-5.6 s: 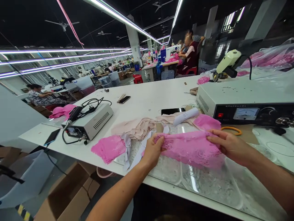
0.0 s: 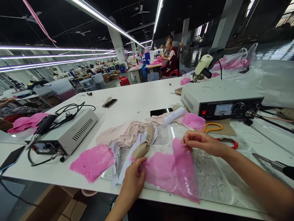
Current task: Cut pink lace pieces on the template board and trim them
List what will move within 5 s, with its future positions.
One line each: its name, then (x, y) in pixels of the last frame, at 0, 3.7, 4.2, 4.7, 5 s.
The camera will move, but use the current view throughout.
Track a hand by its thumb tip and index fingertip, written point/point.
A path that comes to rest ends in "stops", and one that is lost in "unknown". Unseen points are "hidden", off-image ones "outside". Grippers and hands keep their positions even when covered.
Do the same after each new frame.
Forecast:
pink lace piece: (185, 171) hidden (229, 170) stops
pink lace piece: (160, 171) (162, 156) (162, 156) (165, 157) (165, 158)
left hand: (143, 167)/(147, 160) (171, 169)/(175, 167) (173, 168)/(177, 165) (178, 169)/(182, 167) (175, 172)/(178, 166)

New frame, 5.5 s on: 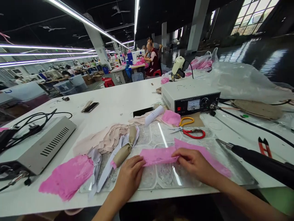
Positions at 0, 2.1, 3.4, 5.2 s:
pink lace piece: (159, 155) (204, 160) (187, 152) (174, 165)
left hand: (140, 165)/(147, 162) (172, 155)/(172, 156) (184, 144)/(180, 143) (178, 146)/(178, 151)
right hand: (178, 156)/(172, 158) (229, 162)/(224, 161) (209, 128)/(201, 123) unknown

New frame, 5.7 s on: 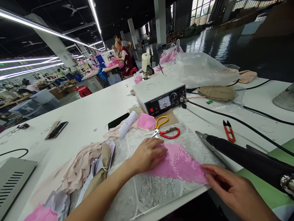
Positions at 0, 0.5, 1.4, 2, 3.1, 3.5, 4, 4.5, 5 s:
pink lace piece: (175, 163) (171, 162) (166, 161) (164, 159) (167, 160) (164, 160) (165, 160) (164, 160) (166, 163)
left hand: (163, 158)/(168, 154) (153, 173)/(160, 163) (145, 155)/(145, 157) (142, 151)/(143, 155) (144, 159)/(142, 161) (140, 161)/(140, 160) (151, 178)/(155, 173) (146, 181)/(151, 177) (147, 181)/(150, 179)
right hand: (205, 173)/(199, 170) (204, 168)/(200, 168) (181, 151)/(186, 156) (179, 145)/(183, 151) (196, 168)/(193, 165) (202, 163)/(197, 164) (200, 166)/(195, 167) (202, 167)/(196, 167) (202, 170)/(197, 167)

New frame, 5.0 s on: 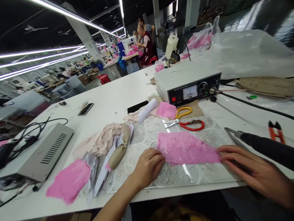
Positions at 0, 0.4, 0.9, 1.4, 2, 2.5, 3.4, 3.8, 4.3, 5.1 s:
pink lace piece: (185, 149) (185, 150) (182, 148) (184, 151) (184, 153) (183, 155) (183, 158) (184, 160) (179, 162) (178, 160)
left hand: (163, 160)/(166, 160) (164, 162)/(167, 162) (163, 161)/(168, 162) (165, 167)/(169, 168) (167, 172)/(170, 173) (168, 171)/(172, 170) (163, 145)/(164, 146) (164, 156)/(168, 155) (160, 147)/(164, 146) (167, 177)/(172, 177)
right hand: (227, 164)/(221, 160) (223, 162)/(218, 160) (221, 158)/(218, 160) (220, 160)/(219, 161) (213, 167)/(208, 164) (171, 137)/(170, 137) (173, 139)/(175, 142) (168, 141)/(167, 144) (163, 143)/(164, 145) (164, 143)/(165, 145)

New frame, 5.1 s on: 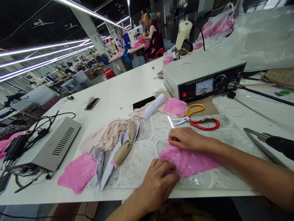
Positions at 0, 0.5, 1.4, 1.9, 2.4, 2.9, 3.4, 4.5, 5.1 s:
pink lace piece: (187, 161) (193, 157) (193, 152) (201, 156) (195, 154) (188, 152) (189, 151) (189, 148) (189, 148)
left hand: (175, 178)/(181, 178) (180, 183)/(189, 177) (189, 192)/(189, 169) (192, 179)/(191, 159) (177, 167)/(182, 156) (181, 174)/(192, 161) (185, 179)/(196, 167) (203, 164)/(211, 148) (204, 165)/(210, 149)
right hand: (172, 141)/(172, 144) (182, 131)/(177, 133) (265, 172)/(232, 156) unknown

